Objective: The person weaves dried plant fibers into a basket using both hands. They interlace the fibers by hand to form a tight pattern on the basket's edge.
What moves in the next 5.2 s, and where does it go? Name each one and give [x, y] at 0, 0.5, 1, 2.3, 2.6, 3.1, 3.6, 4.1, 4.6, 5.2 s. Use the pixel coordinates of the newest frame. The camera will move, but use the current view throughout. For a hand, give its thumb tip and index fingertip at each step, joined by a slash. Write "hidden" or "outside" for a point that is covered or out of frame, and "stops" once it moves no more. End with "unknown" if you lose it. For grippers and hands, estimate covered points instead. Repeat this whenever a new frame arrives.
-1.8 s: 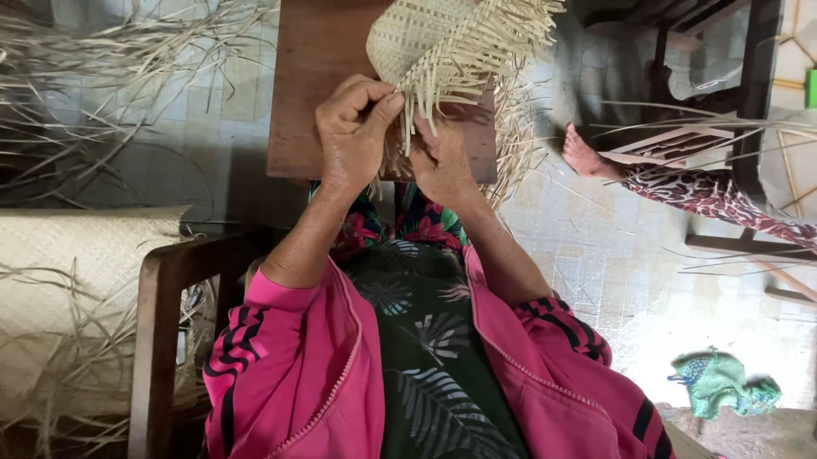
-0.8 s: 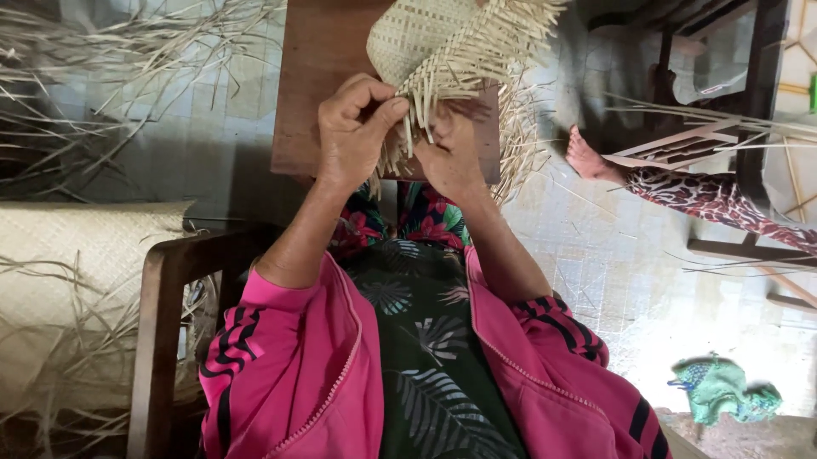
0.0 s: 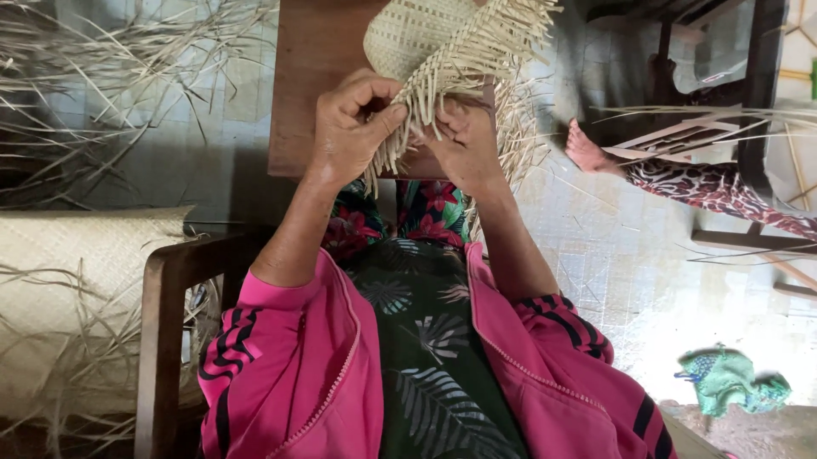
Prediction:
left hand: [406, 105]/[404, 92] [406, 98]/[399, 105] [400, 92]/[395, 102] [398, 98]/[396, 100] [396, 104]/[393, 99] [401, 105]/[393, 116] [393, 97]/[390, 100] [392, 111]/[391, 90] [391, 103]/[388, 107] [400, 108]/[399, 88]
right hand: [405, 123]/[401, 117] [406, 125]/[419, 145] [412, 138]/[415, 150] [395, 135]/[385, 126] [403, 131]/[391, 129] [409, 130]/[415, 146] [392, 134]/[381, 108] [397, 130]/[397, 115] [395, 129]/[385, 133] [403, 128]/[402, 121]

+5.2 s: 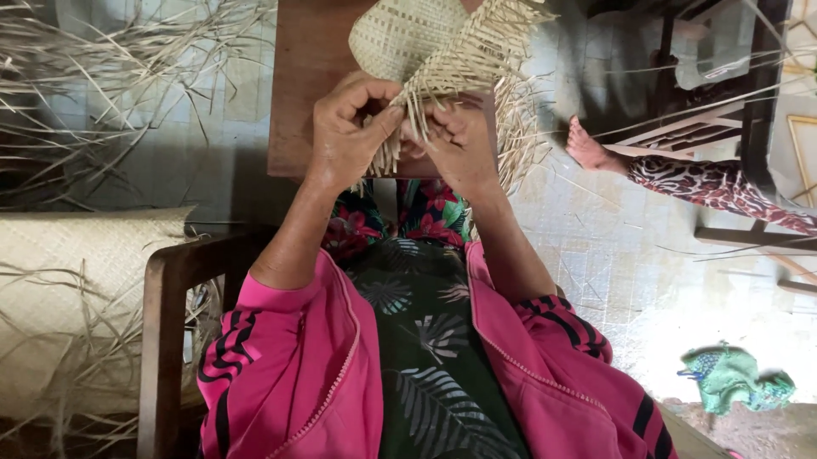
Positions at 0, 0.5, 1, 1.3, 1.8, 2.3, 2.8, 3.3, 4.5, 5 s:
woven straw basket: [437, 51] [428, 48] [429, 49] [427, 50] [421, 52] [423, 50] [418, 48] [422, 49] [416, 51] [409, 52]
left hand: [399, 107]/[398, 87] [395, 104]/[392, 98] [394, 97]/[391, 94] [380, 111]/[388, 90] [388, 103]/[384, 98] [392, 107]/[387, 89] [389, 102]/[386, 104] [388, 100]/[388, 102] [390, 97]/[386, 107] [390, 105]/[382, 101]
right hand: [403, 128]/[401, 120] [400, 128]/[396, 130] [402, 131]/[393, 138] [399, 127]/[400, 125] [391, 137]/[377, 112] [400, 126]/[396, 127] [389, 129]/[382, 135] [392, 135]/[394, 147] [384, 128]/[384, 138] [390, 127]/[393, 139]

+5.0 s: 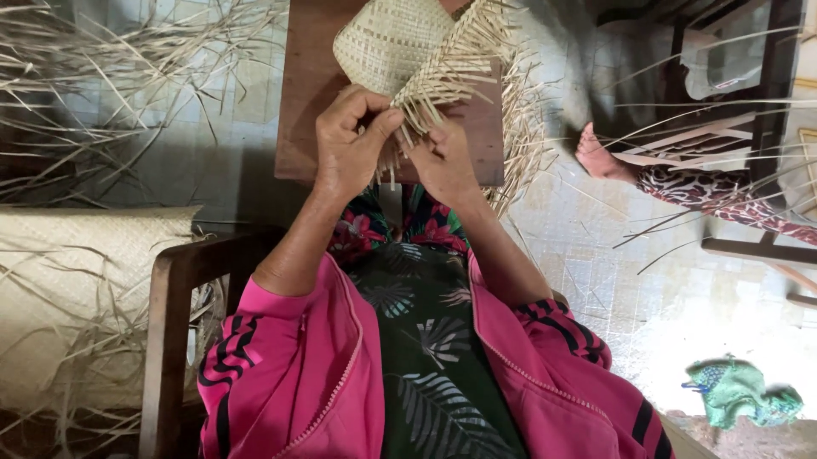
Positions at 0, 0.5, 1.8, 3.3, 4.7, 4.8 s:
woven straw basket: [419, 59] [417, 58] [459, 60] [452, 50] [446, 52] [445, 48]
left hand: [399, 111]/[391, 106] [401, 102]/[395, 104] [375, 67]/[362, 104] [416, 102]/[408, 89] [409, 111]/[403, 104] [408, 113]/[401, 106]
right hand: [398, 132]/[401, 145] [389, 138]/[386, 129] [440, 107]/[454, 136] [417, 123]/[412, 102] [410, 130]/[408, 118] [402, 134]/[404, 122]

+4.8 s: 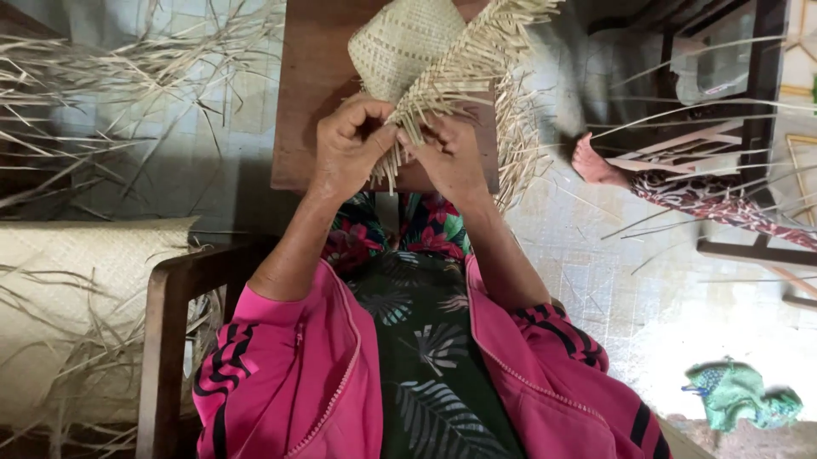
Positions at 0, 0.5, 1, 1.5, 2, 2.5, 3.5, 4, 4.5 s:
woven straw basket: [437, 61] [424, 60] [424, 59] [415, 67] [413, 63] [422, 67] [478, 49] [476, 55] [468, 51]
left hand: [401, 124]/[394, 117] [388, 110]/[385, 115] [393, 112]/[390, 110] [384, 116]/[380, 120] [381, 105]/[378, 112] [399, 121]/[396, 113] [418, 103]/[414, 112] [422, 115]/[415, 115] [415, 108]/[409, 122]
right hand: [396, 145]/[397, 133] [389, 146]/[386, 149] [414, 146]/[407, 131] [392, 138]/[385, 141] [379, 144]/[380, 126] [410, 132]/[401, 139] [418, 136]/[415, 139] [423, 129]/[418, 125] [433, 149]/[413, 143]

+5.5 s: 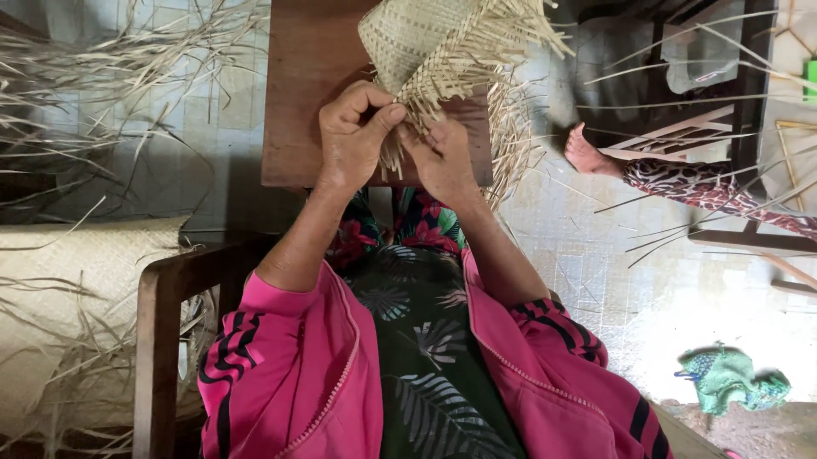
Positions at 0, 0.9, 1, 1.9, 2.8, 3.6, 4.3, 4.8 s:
woven straw basket: [447, 48] [440, 48] [441, 48] [436, 50] [422, 50] [423, 52] [413, 56] [412, 59]
left hand: [401, 106]/[393, 110] [401, 103]/[397, 104] [397, 107]/[396, 108] [397, 97]/[393, 106] [397, 100]/[398, 114] [391, 103]/[391, 112] [390, 99]/[389, 107] [378, 99]/[383, 121]
right hand: [398, 127]/[396, 127] [416, 116]/[411, 101] [404, 122]/[406, 108] [397, 137]/[396, 145] [390, 127]/[385, 129] [399, 126]/[402, 123] [394, 130]/[385, 131] [394, 125]/[392, 110]

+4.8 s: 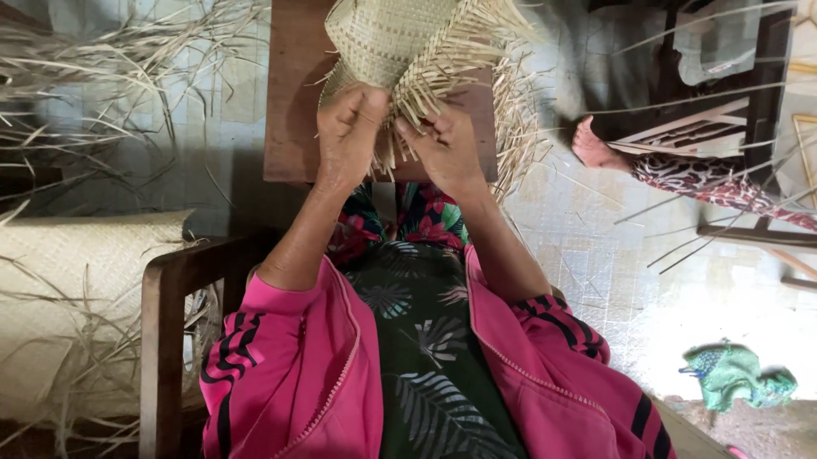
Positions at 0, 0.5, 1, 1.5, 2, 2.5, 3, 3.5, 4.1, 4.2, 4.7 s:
woven straw basket: [414, 54] [408, 53] [472, 44] [466, 42] [473, 43] [474, 49] [462, 52] [453, 53] [446, 51] [449, 52] [428, 56]
left hand: [378, 96]/[383, 117] [388, 101]/[385, 109] [406, 109]/[403, 108] [414, 107]/[404, 118] [415, 98]/[412, 110] [425, 109]/[422, 115] [423, 107]/[426, 114] [420, 108]/[413, 107] [415, 105]/[416, 109] [413, 104]/[416, 107] [390, 111]/[388, 113]
right hand: [396, 122]/[394, 107] [387, 131]/[380, 133] [422, 126]/[412, 104] [420, 128]/[410, 130] [415, 130]/[406, 120] [427, 128]/[425, 145] [431, 130]/[430, 117] [416, 129]/[410, 118] [413, 143]/[410, 140] [418, 132]/[420, 121] [406, 133]/[405, 125]

